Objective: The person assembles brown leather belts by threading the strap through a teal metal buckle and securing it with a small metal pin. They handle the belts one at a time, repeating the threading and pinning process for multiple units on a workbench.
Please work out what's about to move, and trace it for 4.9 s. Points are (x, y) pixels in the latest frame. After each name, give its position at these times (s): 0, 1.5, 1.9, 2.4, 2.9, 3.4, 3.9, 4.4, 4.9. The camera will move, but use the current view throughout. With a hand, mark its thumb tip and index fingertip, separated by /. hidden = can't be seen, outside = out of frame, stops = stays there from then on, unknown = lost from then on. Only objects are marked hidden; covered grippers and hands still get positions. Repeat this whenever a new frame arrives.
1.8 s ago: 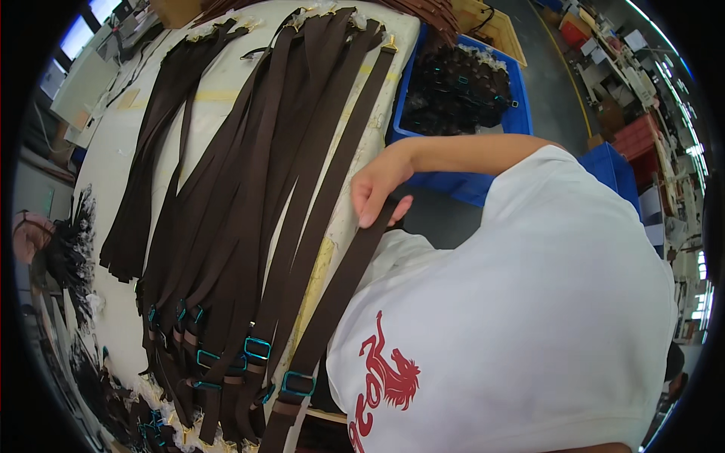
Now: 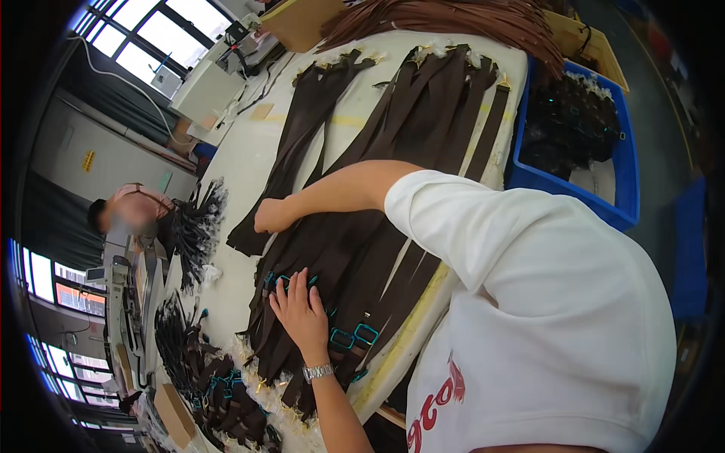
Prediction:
long brown strap: (289, 170) (321, 201) (373, 273) (416, 229) (402, 240) (405, 252) (404, 254) (398, 258) (402, 248)
short brown strap with teal buckle: hidden hidden hidden (245, 418) outside (370, 390) (370, 389) (322, 375) (334, 361)
left hand: (313, 290)/(302, 272) (247, 393)/(259, 397) (274, 357)/(288, 347) (261, 425)/(251, 416) outside (361, 377)/(368, 374) (362, 405)/(381, 406) (316, 386)/(288, 362) (350, 356)/(325, 335)
right hand: (270, 234)/(265, 229) (370, 60)/(369, 55) (313, 351)/(335, 348) (345, 370)/(368, 374) (333, 362)/(363, 364) (360, 372)/(365, 362) (364, 361)/(365, 352) (343, 358)/(345, 349) (349, 337)/(355, 338)

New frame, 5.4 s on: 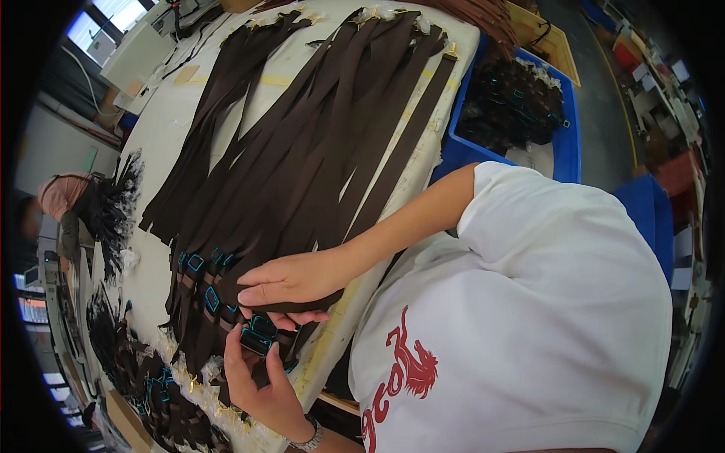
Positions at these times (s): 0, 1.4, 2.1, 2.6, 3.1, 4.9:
long brown strap: (327, 221) (330, 220) (335, 214) (313, 203) (314, 185) (268, 233)
short brown strap with teal buckle: (256, 360) (263, 366) (246, 380) (207, 353) (213, 337) (237, 356)
left hand: (267, 350)/(236, 329) (303, 366)/(274, 347) (267, 384)/(236, 354) (171, 415)/(163, 406) (235, 396)/(241, 385) (247, 375)/(261, 383)
right hand: (245, 304)/(267, 319) (293, 358)/(311, 363) (261, 362)/(228, 349) (225, 361)/(220, 342) (239, 338)/(218, 331) (271, 379)/(234, 368)

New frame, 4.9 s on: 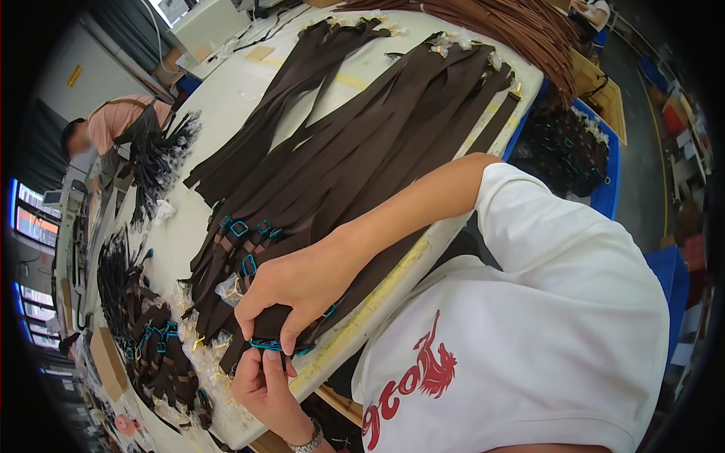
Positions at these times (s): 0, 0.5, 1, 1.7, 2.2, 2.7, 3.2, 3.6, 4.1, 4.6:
long brown strap: (328, 215) (338, 222) (335, 222) (344, 227) (342, 229) (344, 233) stops
short brown strap with teal buckle: (264, 323) (273, 323) (269, 314) (283, 310) (282, 314) (293, 328) (289, 319) (277, 313) stops
left hand: (266, 344)/(277, 356) (267, 345)/(272, 346) (260, 336)/(265, 332) (271, 335)/(271, 330) (265, 339)/(265, 333) (279, 339)/(280, 332) (267, 335)/(268, 330) (260, 336)/(262, 334) (266, 336)/(268, 330) (273, 332)/(265, 324)
right hand: (295, 352)/(258, 334) (296, 353)/(259, 336) (289, 348)/(253, 324) (299, 346)/(266, 323) (300, 347)/(266, 327) (314, 358)/(279, 345) (304, 352)/(269, 337) (288, 337)/(264, 331) (297, 346)/(273, 329) (293, 338)/(273, 320)

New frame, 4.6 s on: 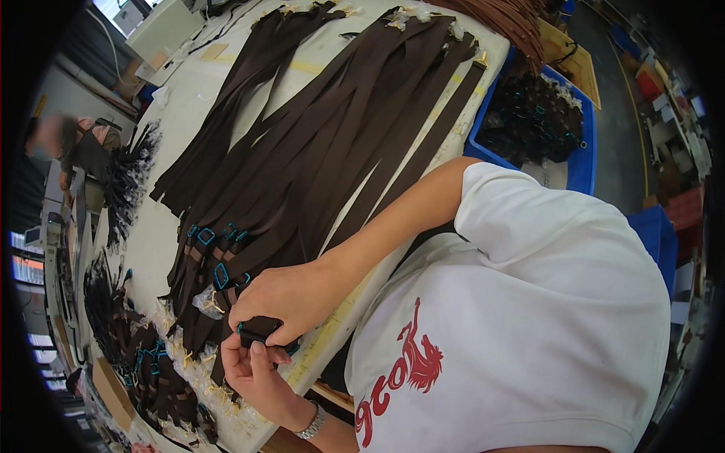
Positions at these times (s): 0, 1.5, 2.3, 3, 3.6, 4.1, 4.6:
long brown strap: (312, 229) (310, 233) (309, 237) (310, 235) (314, 220) (333, 198) (335, 181)
short brown strap with teal buckle: (256, 326) (257, 328) (258, 328) (265, 318) (274, 322) (269, 331) (229, 315)
left hand: (252, 341)/(244, 333) (257, 340)/(239, 328) (250, 349)/(247, 337) (260, 343)/(260, 337) (274, 355)/(264, 347) (247, 369)/(239, 353) (246, 338)/(252, 345)
right hand: (273, 345)/(250, 329) (275, 338)/(237, 327) (280, 350)/(245, 344) (289, 354)/(257, 333) (307, 359)/(278, 344) (302, 353)/(265, 341) (230, 305)/(210, 313)

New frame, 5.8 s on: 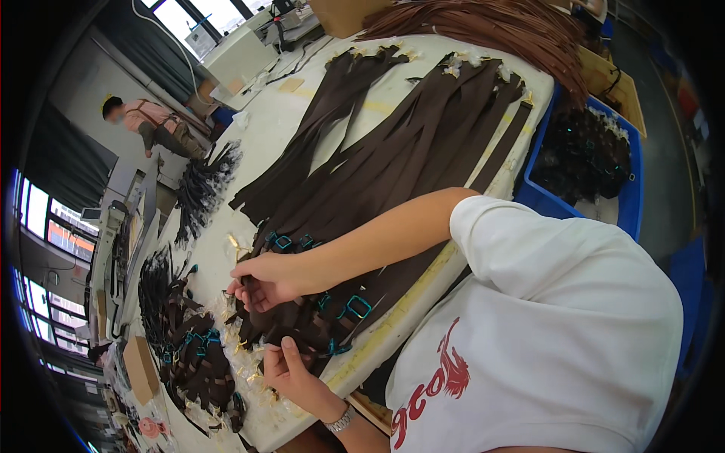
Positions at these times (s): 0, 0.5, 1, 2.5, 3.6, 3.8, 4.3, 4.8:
long brown strap: (379, 206) (380, 208) (383, 208) (381, 225) (379, 235) (380, 236) (376, 241) (380, 227)
short brown strap with teal buckle: (252, 289) (256, 258) (274, 253) (288, 269) (290, 272) (289, 271) (288, 281) (281, 315)
left hand: (288, 337)/(298, 352) (259, 320)/(273, 329) (282, 301)/(285, 300) (298, 306)/(307, 306) (313, 309)/(309, 306) (311, 312)/(308, 314) (296, 315)/(300, 319) (288, 338)/(277, 329)
right hand: (229, 276)/(230, 287) (240, 246)/(239, 264) (256, 239)/(257, 256) (283, 304)/(296, 307) (283, 290)/(297, 312) (281, 291)/(292, 315) (292, 305)/(301, 322) (291, 333)/(316, 346)

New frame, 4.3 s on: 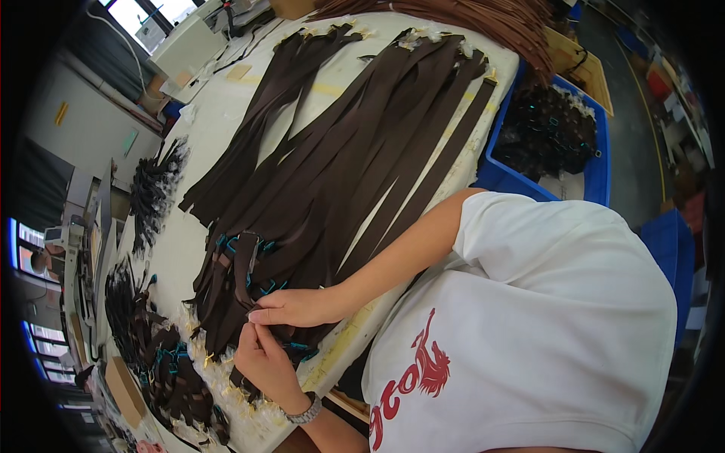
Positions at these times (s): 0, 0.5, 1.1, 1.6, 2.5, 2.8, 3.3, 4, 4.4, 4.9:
long brown strap: (331, 236) (333, 222) (336, 220) (342, 202) (347, 195) (339, 199) (350, 201) (359, 210) (388, 168) (391, 170)
short brown strap with teal buckle: (242, 289) (239, 329) (229, 372) (239, 372) (246, 347) (248, 362) (262, 349) (275, 353) (264, 348) (266, 351)
left hand: (256, 325)/(260, 328) (251, 351)/(239, 343) (192, 394)/(197, 382) (208, 384)/(232, 390) (257, 354)/(235, 333) (269, 365)/(244, 330) (283, 347)/(254, 315) (288, 366)/(273, 350) (267, 346)/(256, 339) (276, 337)/(266, 337)
right hand: (249, 315)/(263, 331) (252, 349)/(281, 358) (254, 352)/(227, 339) (263, 349)/(259, 339) (263, 349)/(257, 326) (266, 357)/(286, 343) (277, 342)/(292, 333) (317, 294)/(333, 274) (295, 341)/(295, 318) (299, 350)/(306, 322)

